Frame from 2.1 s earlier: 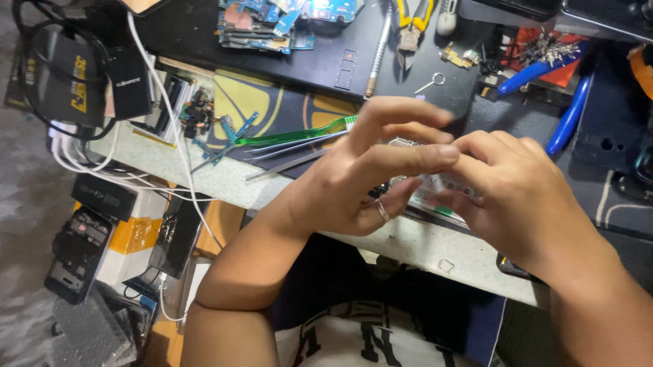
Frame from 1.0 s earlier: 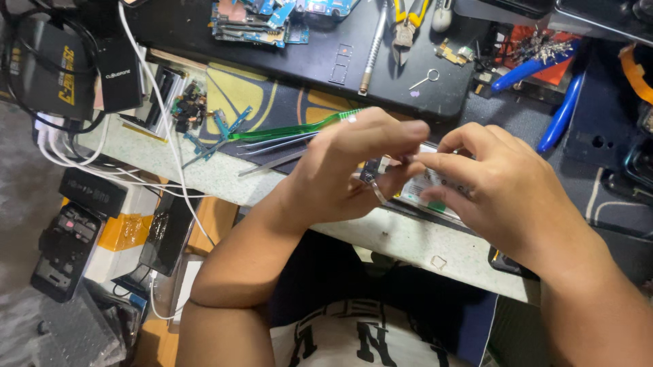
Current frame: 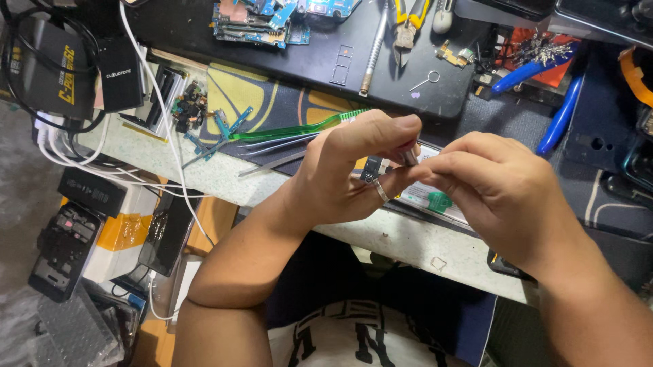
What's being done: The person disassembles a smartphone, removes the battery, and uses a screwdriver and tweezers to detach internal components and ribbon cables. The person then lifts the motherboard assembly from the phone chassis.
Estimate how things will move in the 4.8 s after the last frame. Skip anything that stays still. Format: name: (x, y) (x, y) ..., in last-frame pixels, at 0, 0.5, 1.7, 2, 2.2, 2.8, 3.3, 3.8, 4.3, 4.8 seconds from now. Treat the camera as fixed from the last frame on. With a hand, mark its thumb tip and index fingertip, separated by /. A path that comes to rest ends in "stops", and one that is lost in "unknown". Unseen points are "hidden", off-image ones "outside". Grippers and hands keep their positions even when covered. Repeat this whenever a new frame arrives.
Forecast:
opened smartphone with white battery: (425, 186) (428, 183) (447, 174) stops
left hand: (421, 171)/(409, 118) (424, 168)/(400, 116) (423, 175)/(449, 153) (397, 183)/(453, 157) (389, 182)/(451, 158) (399, 187)/(451, 159) (427, 193)/(439, 158) (429, 190)/(443, 162) (426, 192)/(446, 166) (428, 192)/(449, 164)
right hand: (431, 180)/(426, 164) (418, 215)/(426, 147) (432, 196)/(442, 138) (431, 196)/(443, 138) (430, 197)/(442, 137) (430, 199)/(439, 139) (423, 195)/(441, 140) (425, 199)/(441, 142) stops

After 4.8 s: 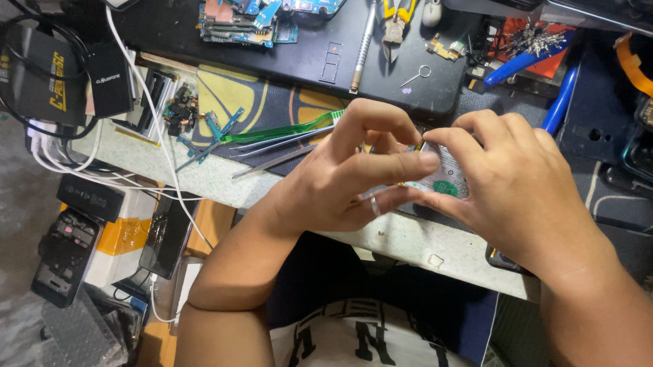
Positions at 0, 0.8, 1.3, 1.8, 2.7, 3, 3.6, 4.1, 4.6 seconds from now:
opened smartphone with white battery: (443, 173) (442, 174) (439, 170) (428, 157) (430, 173) (431, 173) (430, 174) (428, 173) (431, 179)
precision screwdriver with red cap: hidden hidden hidden (387, 161) (398, 143) (397, 140) (393, 143) (336, 151) (338, 152)
left hand: (420, 191)/(437, 162) (411, 178)/(429, 160) (417, 173)/(412, 136) (406, 185)/(386, 120) (409, 157)/(401, 109) (410, 155)/(392, 106) (399, 150)/(384, 112) (360, 156)/(319, 116) (356, 153)/(323, 123)
right hand: (420, 198)/(434, 137) (425, 198)/(435, 132) (424, 198)/(433, 135) (416, 192)/(424, 178) (432, 172)/(432, 141) (433, 174)/(432, 143) (431, 178)/(430, 145) (431, 178)/(432, 144) (425, 182)/(440, 131)

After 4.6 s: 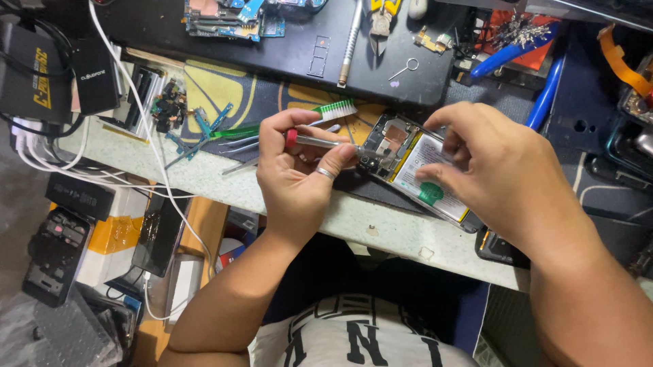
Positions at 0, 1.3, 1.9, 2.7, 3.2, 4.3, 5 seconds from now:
opened smartphone with white battery: (422, 171) (420, 179) (420, 184) (416, 193) stops
precision screwdriver with red cap: (329, 145) (336, 145) (333, 155) (382, 227) (380, 222) (373, 220) (352, 190)
left hand: (347, 146)/(313, 116) (357, 143)/(320, 116) (354, 153)/(318, 129) (394, 232)/(407, 262) (392, 229)/(398, 252) (391, 240)/(391, 256) (363, 192)/(332, 196)
right hand: (417, 174)/(431, 123) (405, 176)/(404, 146) (405, 170)/(411, 156) (406, 162)/(405, 146) (410, 164)/(402, 148) (430, 170)/(416, 155) (466, 132)/(471, 120)

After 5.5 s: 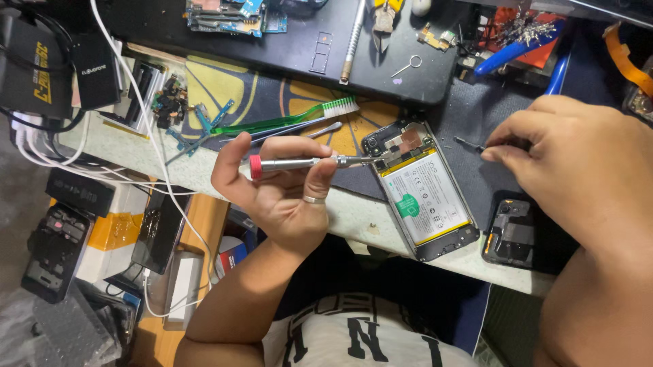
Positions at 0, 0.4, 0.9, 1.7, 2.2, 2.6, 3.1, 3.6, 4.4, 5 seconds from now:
precision screwdriver with red cap: (306, 163) (311, 154) (341, 163) (338, 160) (333, 162) hidden hidden hidden (352, 124) hidden
left hand: (328, 163)/(253, 142) (331, 154)/(257, 125) (359, 166)/(328, 149) (352, 162)/(325, 143) (356, 165)/(330, 147) (346, 171)/(358, 144) (377, 152)/(400, 117) (380, 166)/(372, 119) (367, 152)/(362, 123) (378, 165)/(372, 135)
right hand: (488, 153)/(498, 144) (431, 167)/(462, 143) (411, 187)/(427, 127) (412, 190)/(421, 129) (412, 201)/(420, 149) (411, 202)/(422, 150) (407, 202)/(427, 154) (406, 198)/(426, 151) (410, 201)/(423, 152) (410, 202)/(422, 150)

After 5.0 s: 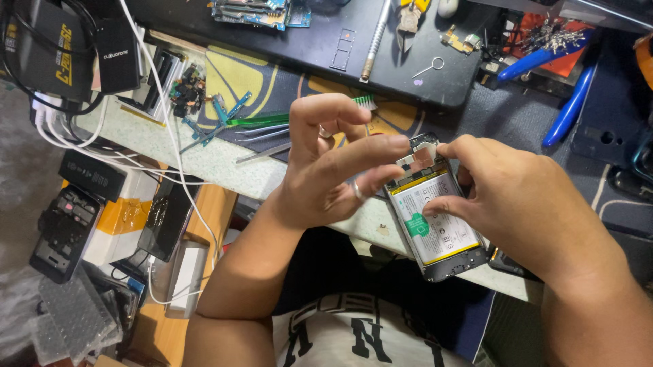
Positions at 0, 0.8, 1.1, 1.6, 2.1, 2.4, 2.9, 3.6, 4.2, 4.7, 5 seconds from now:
precision screwdriver with red cap: hidden hidden hidden (364, 145) (363, 158) (374, 160) (154, 19) (173, 50) (187, 73) (262, 95) (392, 136)
left hand: (398, 170)/(397, 140) (398, 167)/(398, 140) (390, 156)/(397, 137) (386, 150)/(367, 120) (388, 183)/(323, 118) (392, 180)/(353, 112) (125, 25)/outside unknown
right hand: (426, 208)/(441, 157) (427, 206)/(443, 158) (422, 206)/(444, 157) (422, 208)/(438, 151) (416, 188)/(420, 175) (409, 185)/(410, 167) (412, 188)/(420, 156) (415, 186)/(420, 156) (420, 180)/(446, 181) (444, 156)/(452, 151) (424, 185)/(434, 149)

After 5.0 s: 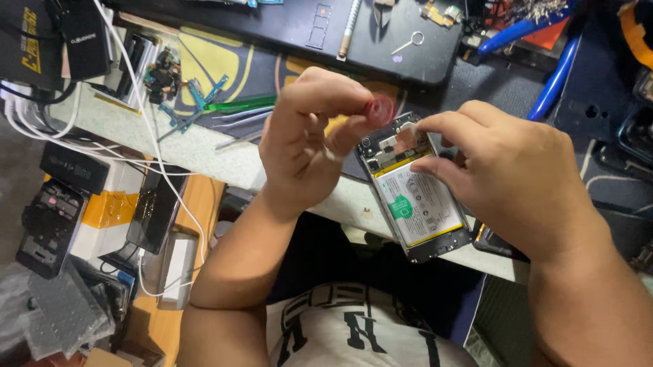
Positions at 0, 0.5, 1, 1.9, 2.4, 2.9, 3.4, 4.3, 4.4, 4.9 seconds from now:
precision screwdriver with red cap: (375, 114) (364, 136) hidden hidden hidden hidden hidden hidden hidden hidden
left hand: (374, 128)/(356, 79) (341, 133)/(351, 120) (352, 120)/(354, 100) (378, 124)/(368, 97) (374, 143)/(393, 105) (385, 141)/(395, 106) (386, 138)/(386, 102) (385, 134)/(392, 110) stops

